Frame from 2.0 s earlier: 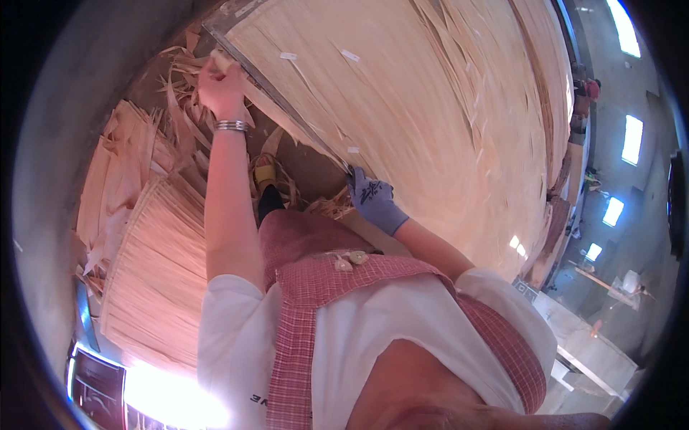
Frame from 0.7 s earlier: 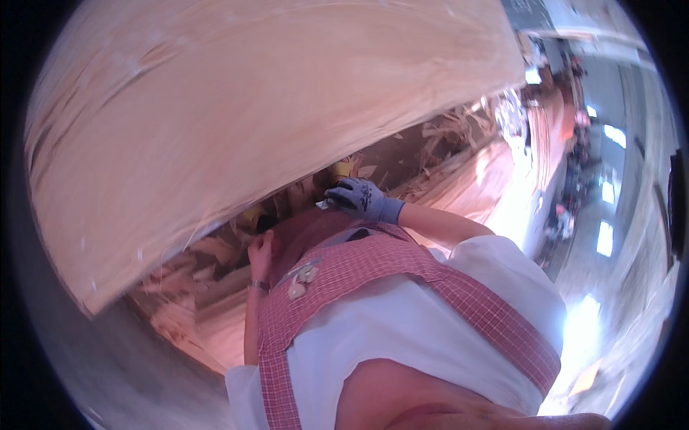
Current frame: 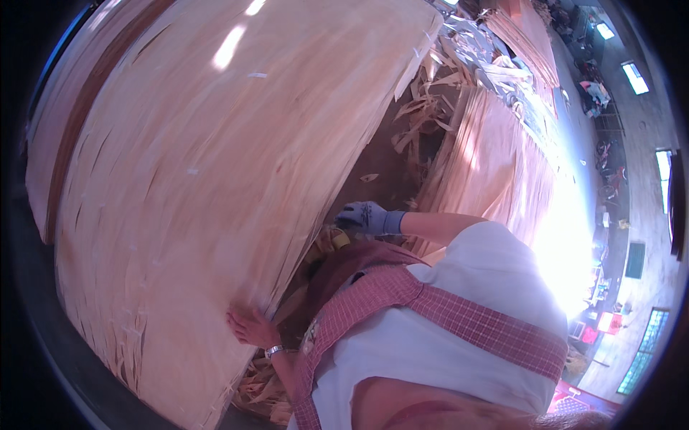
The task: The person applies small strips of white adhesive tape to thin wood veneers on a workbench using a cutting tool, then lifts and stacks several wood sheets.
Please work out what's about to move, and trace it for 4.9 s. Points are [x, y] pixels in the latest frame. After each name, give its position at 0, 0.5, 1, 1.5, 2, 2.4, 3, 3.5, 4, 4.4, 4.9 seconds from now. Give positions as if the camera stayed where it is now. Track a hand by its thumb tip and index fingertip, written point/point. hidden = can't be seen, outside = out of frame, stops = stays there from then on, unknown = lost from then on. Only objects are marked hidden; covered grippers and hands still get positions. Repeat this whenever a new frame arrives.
small dark cutting knife: [339, 223] [396, 141] [380, 61] [369, 51] [381, 95] [377, 99] [408, 48] [421, 32] [420, 10] [404, 16] [404, 15]
narrow veneer offcut strip: [409, 73] [409, 73] [409, 73] [409, 73] [408, 64] [414, 63] [418, 57] [417, 46] [416, 51] [431, 96] [455, 117]
left hand: [253, 308]/[230, 311] [258, 219]/[233, 220] [415, 102]/[413, 105] [384, 84]/[382, 96] [385, 95]/[386, 104] [388, 94]/[380, 102] [389, 90]/[381, 104] [390, 71]/[390, 94] [393, 73]/[390, 83] [422, 108]/[421, 115] [471, 145]/[460, 143]
right hand: [348, 228]/[338, 221] [393, 148]/[395, 143] [382, 60]/[382, 55] [374, 54]/[374, 50] [389, 88]/[381, 86] [383, 90]/[374, 90] [414, 45]/[406, 44] [428, 29]/[422, 26] [425, 8]/[422, 7] [409, 15]/[404, 12] [409, 13]/[403, 10]

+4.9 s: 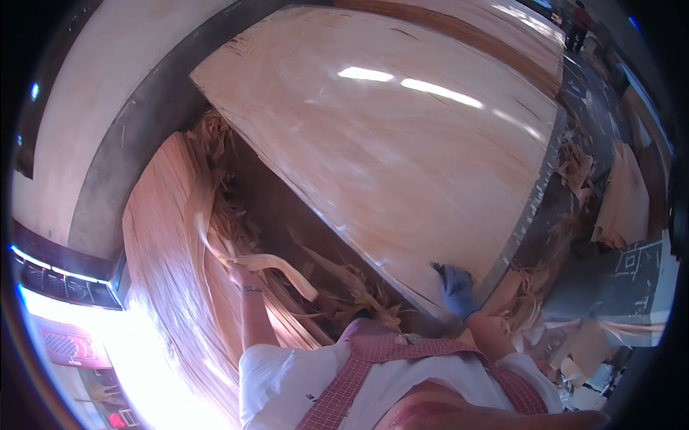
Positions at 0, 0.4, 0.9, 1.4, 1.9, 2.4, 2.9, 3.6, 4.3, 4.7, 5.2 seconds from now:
small dark cutting knife: [437, 268] [475, 322] [574, 252] [544, 254] [512, 255] [407, 349] [249, 358] [265, 333] [309, 394] [330, 370] [377, 362]
narrow veneer offcut strip: [258, 261] [487, 278] [553, 242] hidden hidden hidden hidden hidden hidden hidden hidden
long pinkish veneer sheet: [192, 231] [192, 231] [192, 231] [192, 231] [192, 231] [192, 231] [192, 231] [270, 319] [287, 331] [288, 348] [326, 333]
left hand: [227, 261]/[238, 258] [451, 281]/[459, 289] [510, 233]/[506, 234] [511, 250]/[505, 248] [488, 334]/[481, 332] [383, 416]/[380, 412] [354, 414]/[354, 412] [291, 400]/[277, 398] [302, 423]/[302, 422] [343, 409]/[343, 405] [392, 411]/[403, 402]
right hand: [444, 279]/[447, 269] [476, 315]/[471, 307] [571, 256]/[572, 253] [559, 267]/[560, 266] [514, 262]/[513, 261] [412, 355]/[406, 351] [256, 357]/[240, 353] [263, 327]/[257, 330] [310, 391]/[311, 389] [331, 383]/[329, 367] [391, 370]/[386, 361]

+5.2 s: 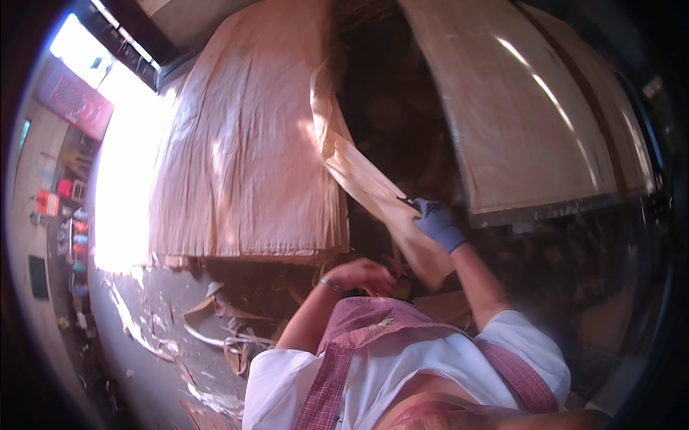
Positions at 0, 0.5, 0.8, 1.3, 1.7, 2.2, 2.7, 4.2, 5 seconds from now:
small dark cutting knife: [408, 201] [526, 209] [569, 213] [612, 216] [631, 217] [637, 178] [640, 139] outside outside
long pinkish veneer sheet: [361, 177] [497, 223] [481, 196] [491, 116] [548, 123] [577, 176] [583, 169] [461, 75] [490, 59]
left hand: [380, 264]/[389, 270] [440, 152]/[459, 150] [415, 100]/[426, 97] outside/[440, 0] [550, 10]/[535, 7] [602, 129]/[589, 125] [595, 160]/[586, 155] [574, 87]/[566, 86] [537, 44]/[536, 43]
right hand: [413, 219]/[414, 208] [634, 339]/[637, 333] [589, 309]/[592, 306] [613, 223]/[614, 219] [632, 221]/[632, 220] [639, 182]/[639, 179] [640, 140]/[641, 141] outside outside

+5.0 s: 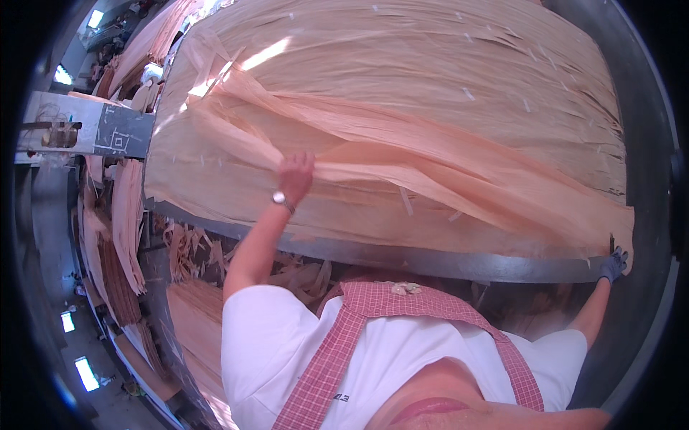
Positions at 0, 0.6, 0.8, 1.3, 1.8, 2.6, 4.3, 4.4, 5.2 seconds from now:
small dark cutting knife: [613, 243] [508, 165] [480, 149] [488, 116] [571, 162] [620, 113] [563, 257] [566, 262] [479, 207]
long pinkish veneer sheet: [393, 156] [374, 145] [360, 148] [408, 144] [440, 138] [476, 132] [500, 201] [499, 201] [371, 175]
left hand: [309, 169]/[308, 162] [284, 111]/[293, 106] [277, 120]/[282, 115] [260, 90]/[260, 89] [235, 103]/[235, 101] [212, 97]/[206, 103] [256, 206]/[255, 196] [255, 206]/[254, 196] [283, 214]/[277, 188]
right hand: [612, 254]/[620, 246] [513, 170]/[514, 158] [490, 158]/[491, 142] [500, 131]/[501, 122] [563, 151]/[574, 181] [603, 115]/[604, 121] [559, 259]/[565, 266] [560, 260]/[563, 266] [479, 211]/[487, 207]

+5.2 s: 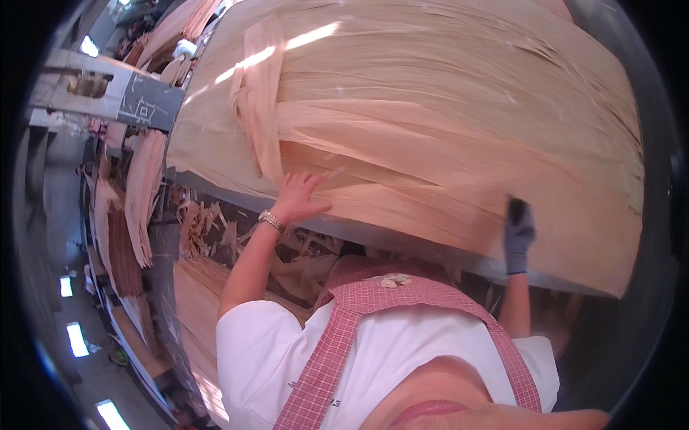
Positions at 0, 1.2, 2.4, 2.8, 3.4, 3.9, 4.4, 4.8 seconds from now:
small dark cutting knife: [515, 206] [453, 196] [447, 182] [453, 183] [457, 182] [450, 188] [458, 203] [464, 213]
long pinkish veneer sheet: [415, 167] [317, 159] [309, 159] [296, 170] [290, 167] [266, 168] [258, 170] [247, 162]
left hand: [321, 199]/[317, 172] [198, 162]/[203, 158] [184, 167]/[185, 163] [197, 186]/[198, 181] [201, 194]/[195, 185] [183, 176]/[186, 181] [187, 178]/[188, 178] [166, 161]/[166, 157]
right hand: [515, 210]/[522, 207] [449, 198]/[462, 194] [442, 185]/[457, 184] [446, 185]/[461, 184] [447, 183]/[463, 183] [443, 194]/[457, 192] [445, 200]/[458, 204] [452, 206]/[468, 208]

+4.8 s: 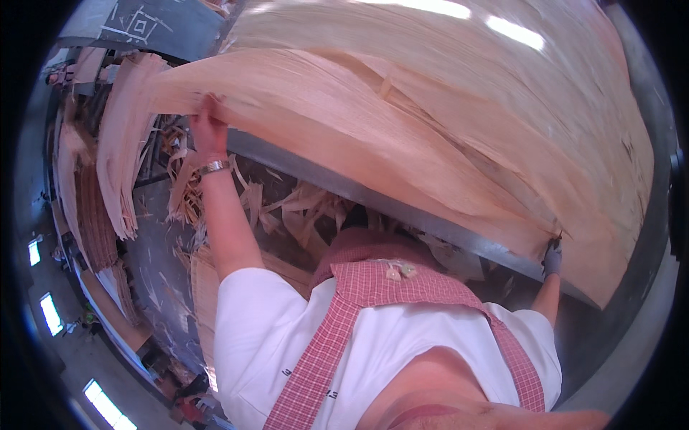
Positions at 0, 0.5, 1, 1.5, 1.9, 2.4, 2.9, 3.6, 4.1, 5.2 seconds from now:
small dark cutting knife: [557, 241] [558, 239] [552, 243] [509, 228] [506, 225] [576, 253] [569, 252] [571, 261] [551, 207] [219, 77]
long pinkish veneer sheet: [404, 145] [406, 154] [404, 157] [466, 181] [474, 185] [485, 178] [493, 170] [489, 177] [426, 153] [283, 120]
left hand: [210, 104]/[207, 97] [239, 131]/[238, 134] [258, 130]/[239, 131] [290, 107]/[272, 100] [280, 105]/[256, 96] [330, 92]/[313, 75] [375, 81]/[364, 62] [388, 82]/[380, 65] [277, 99]/[261, 94] [225, 94]/[210, 79]
right hand: [553, 235]/[556, 236] [553, 235]/[560, 234] [549, 240]/[554, 241] [508, 231]/[519, 222] [510, 232]/[522, 224] [575, 252]/[579, 258] [566, 251]/[568, 257] [569, 260]/[571, 265] [549, 209]/[559, 202] [228, 81]/[227, 72]

